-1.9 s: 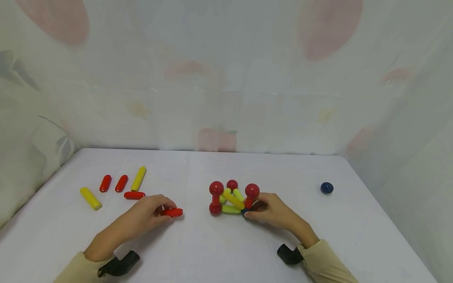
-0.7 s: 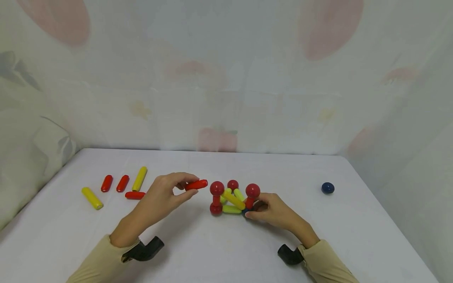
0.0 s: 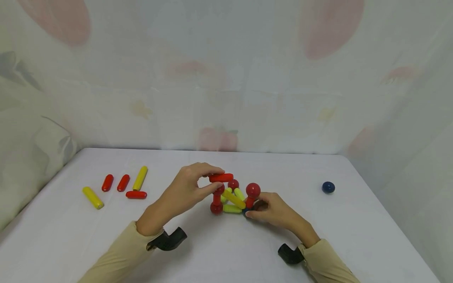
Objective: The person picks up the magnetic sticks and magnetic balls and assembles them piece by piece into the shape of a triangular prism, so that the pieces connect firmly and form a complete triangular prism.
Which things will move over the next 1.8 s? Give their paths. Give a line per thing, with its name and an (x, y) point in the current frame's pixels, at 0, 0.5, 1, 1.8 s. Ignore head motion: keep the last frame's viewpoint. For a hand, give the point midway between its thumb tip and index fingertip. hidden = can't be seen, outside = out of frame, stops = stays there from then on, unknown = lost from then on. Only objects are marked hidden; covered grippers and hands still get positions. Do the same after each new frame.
short red magnetic stick: (222, 178) (235, 183) (236, 186) (237, 188)
left hand: (218, 181) (232, 187) (232, 190) (232, 192)

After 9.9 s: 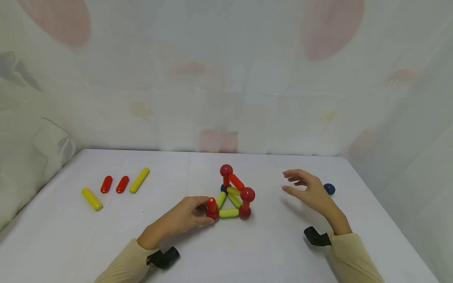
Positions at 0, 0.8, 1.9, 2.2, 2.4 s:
dark blue magnetic ball: (329, 189) (329, 189) (321, 182) (314, 180) (308, 179)
right hand: (280, 182) (310, 180) (312, 184) (305, 181) (301, 179)

